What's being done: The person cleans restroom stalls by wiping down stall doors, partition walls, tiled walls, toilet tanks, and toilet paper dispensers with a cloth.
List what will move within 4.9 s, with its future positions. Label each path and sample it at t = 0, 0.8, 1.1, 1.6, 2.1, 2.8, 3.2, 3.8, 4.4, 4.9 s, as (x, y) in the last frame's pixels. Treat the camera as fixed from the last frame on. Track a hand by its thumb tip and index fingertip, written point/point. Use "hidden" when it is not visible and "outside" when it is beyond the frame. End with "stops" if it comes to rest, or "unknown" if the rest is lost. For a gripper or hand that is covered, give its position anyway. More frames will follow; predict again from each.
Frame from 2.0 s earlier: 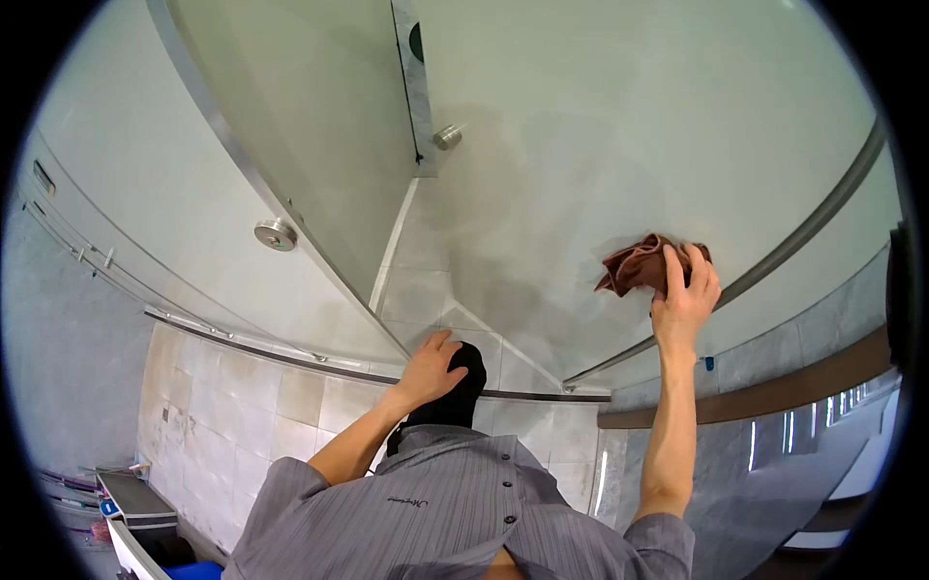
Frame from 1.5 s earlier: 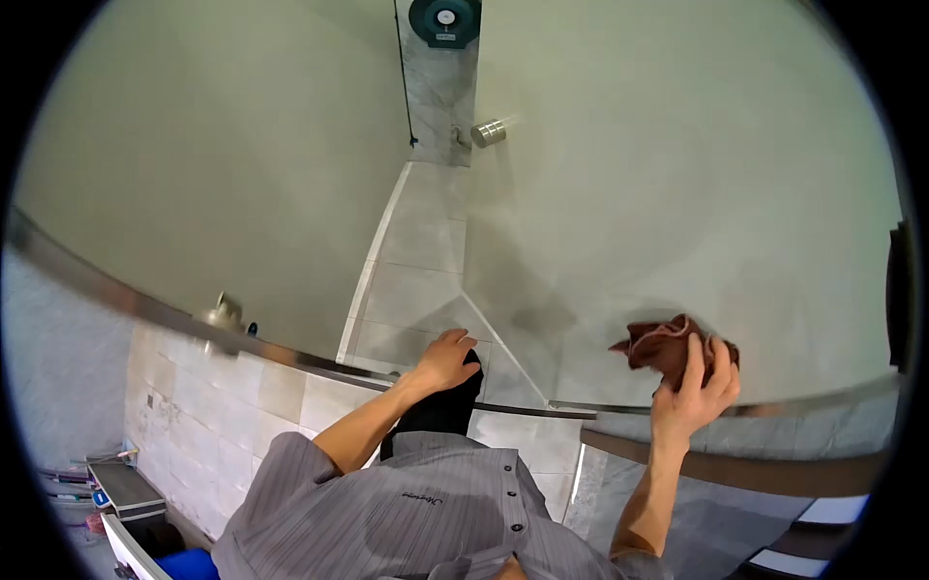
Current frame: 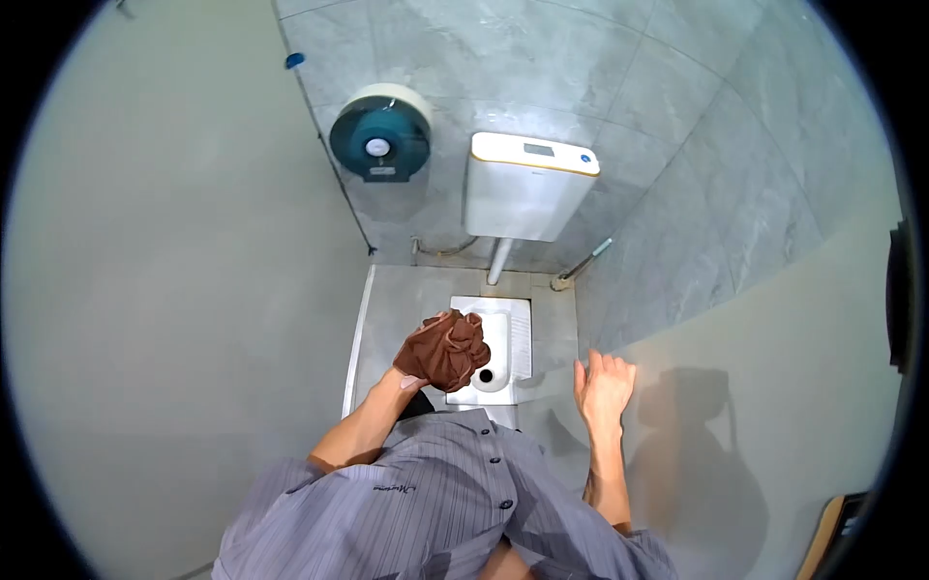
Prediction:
brown cleaning cloth: (444, 349) (420, 212) (426, 217) (448, 255) (511, 331) (559, 576) hidden hidden hidden outside
pale stall door with metal knob: (755, 428) (604, 568) outside outside outside hidden hidden hidden hidden hidden
left hand: (448, 312)/(463, 328) (425, 190)/(441, 192) (431, 195)/(449, 204) (456, 240)/(472, 247) (528, 312)/(538, 326) (590, 575)/outside unknown
right hand: (580, 364)/(592, 356) (460, 403)/(466, 412) (424, 459)/(428, 467) (384, 551)/(398, 563) (374, 555)/(386, 569) (538, 558)/outside unknown

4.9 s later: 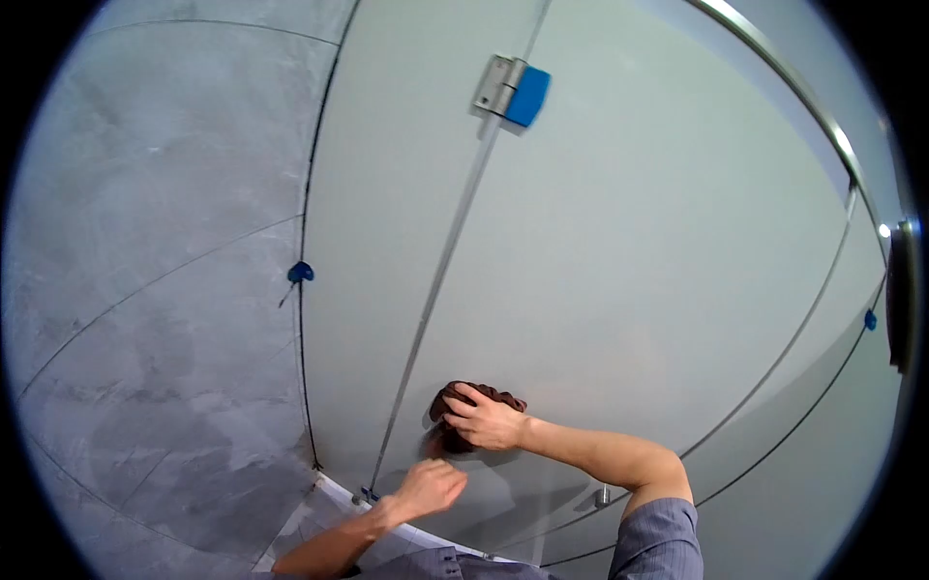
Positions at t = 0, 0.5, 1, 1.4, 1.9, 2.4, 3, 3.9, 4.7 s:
brown cleaning cloth: (464, 410) outside (371, 281) (417, 5) (405, 361) (352, 193) (444, 496) (268, 130) hidden
left hand: (457, 481)/(458, 478) (397, 484)/(398, 481) (359, 491)/(359, 486) (359, 486)/(361, 482) (367, 507)/(368, 503) (389, 510)/(392, 509) outside (293, 569)/(291, 566) unknown
right hand: (471, 433)/(469, 419) outside (372, 286)/(372, 273) (402, 41)/(405, 25) (410, 381)/(413, 370) (354, 217)/(351, 197) (455, 511)/(450, 505) (254, 184)/(270, 160) unknown

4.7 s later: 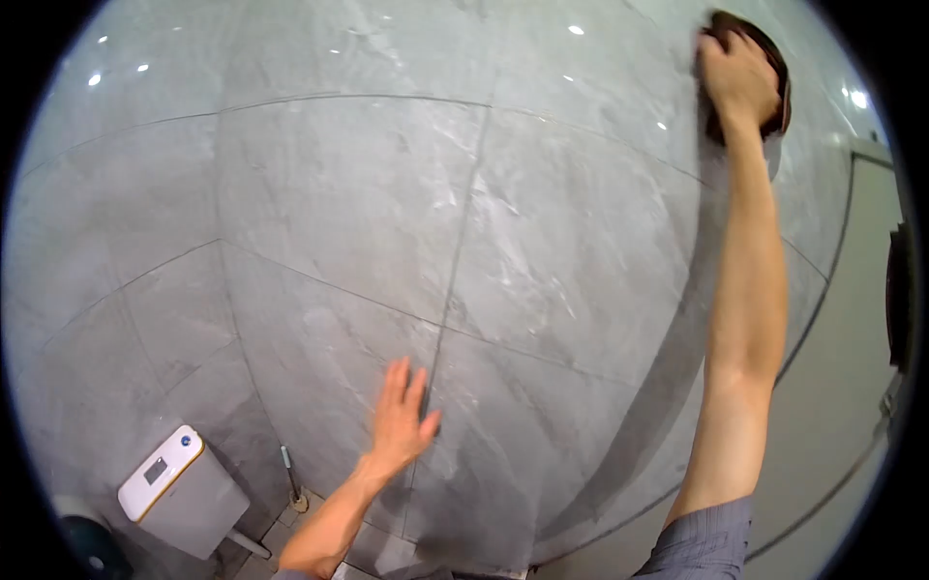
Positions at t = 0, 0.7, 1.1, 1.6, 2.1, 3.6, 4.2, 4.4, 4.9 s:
brown cleaning cloth: (748, 72) (395, 463) (278, 141) (361, 498) (186, 440) (216, 483) (148, 209) (64, 353) (168, 67)
left hand: (435, 412)/(424, 371) (379, 544)/(370, 536) (340, 562)/(332, 557) outside outside outside (172, 529)/(171, 529) (142, 472)/(140, 471) unknown
right hand: (708, 35)/(725, 26) (386, 466)/(384, 458) (256, 151)/(252, 140) (343, 490)/(342, 488) (181, 461)/(173, 450) (235, 488)/(232, 485) (126, 229)/(131, 217) (71, 383)/(66, 374) (163, 57)/(175, 41)

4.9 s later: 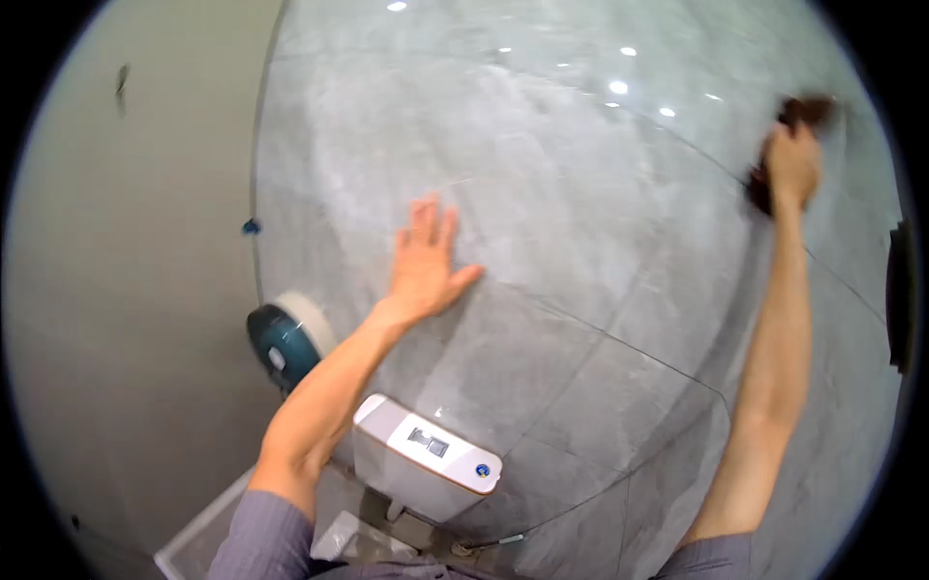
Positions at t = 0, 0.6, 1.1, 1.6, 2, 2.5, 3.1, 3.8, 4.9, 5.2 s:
brown cleaning cloth: (784, 148) (305, 187) (291, 321) (271, 293) (294, 392) (252, 323) (290, 403) (207, 403) (151, 239) hidden
left hand: (471, 264)/(447, 208) (335, 320)/(328, 288) (261, 323)/(254, 313) (237, 352)/(243, 352) (257, 419)/(261, 421) (258, 436)/(265, 439) (292, 441)/(299, 440) (232, 411)/(248, 409) (160, 255)/(158, 233) unknown
right hand: (782, 127)/(792, 118) (309, 181)/(302, 179) (308, 357)/(293, 333) (241, 313)/(249, 314) (303, 405)/(298, 400) (242, 347)/(246, 339) (281, 408)/(277, 403) (166, 350)/(162, 349) (216, 261)/(210, 262) (195, 284)/(190, 286)

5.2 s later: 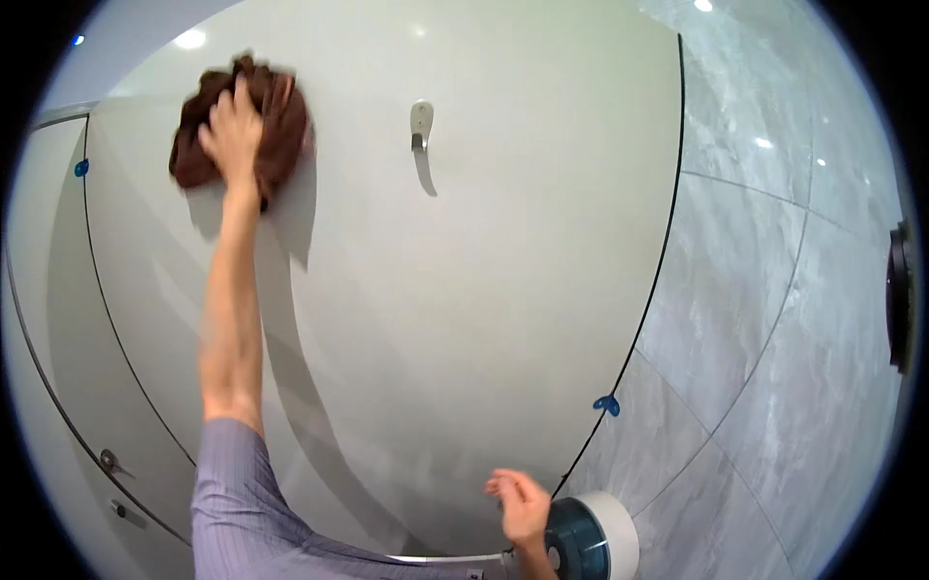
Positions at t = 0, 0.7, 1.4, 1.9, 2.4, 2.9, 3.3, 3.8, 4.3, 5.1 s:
brown cleaning cloth: (244, 128) (470, 102) (570, 382) (611, 298) (379, 250) (260, 388) (266, 51) (165, 84) (141, 120) (131, 292)
left hand: (251, 104)/(242, 76) (520, 93)/(494, 34) (586, 388)/(610, 363) (617, 337)/(639, 301) (389, 282)/(392, 221) (280, 401)/(270, 367) (249, 46)/(253, 11) (173, 86)/(158, 55) (138, 106)/(137, 92) (130, 288)/(115, 270)
right hand: (504, 479)/(495, 474) (457, 512)/(451, 506) (478, 530)/(474, 522) (453, 548)/(448, 542) (406, 558)/(402, 555) (332, 519)/(335, 516) (308, 477)/(305, 481) (315, 378)/(313, 352) (170, 120)/(179, 91) (183, 234)/(157, 218)

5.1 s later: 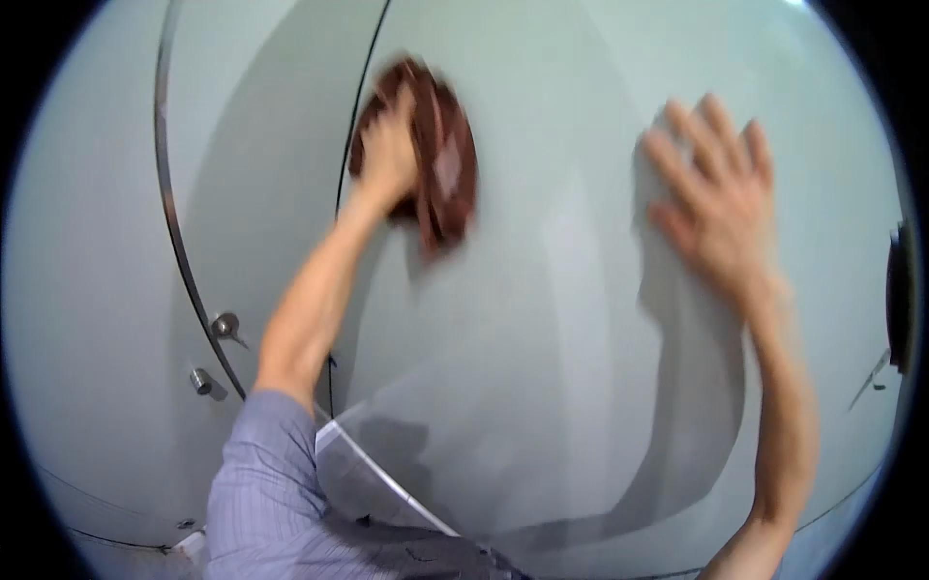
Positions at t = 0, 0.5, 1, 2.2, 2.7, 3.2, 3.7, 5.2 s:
brown cleaning cloth: (421, 152) (425, 423) (557, 369) (448, 494) (534, 506) (498, 481) (387, 298) outside
left hand: (423, 147)/(406, 105) (430, 398)/(427, 399) (588, 404)/(583, 381) (444, 479)/(432, 473) (526, 485)/(532, 483) (489, 486)/(482, 450) (227, 408)/(215, 399) (213, 359)/(209, 342)
right hand: (665, 200)/(652, 144) (636, 209)/(642, 147) (685, 408)/(692, 386) (454, 488)/(454, 467) (582, 533)/(584, 518) (489, 485)/(482, 452) (383, 247)/(356, 253) outside

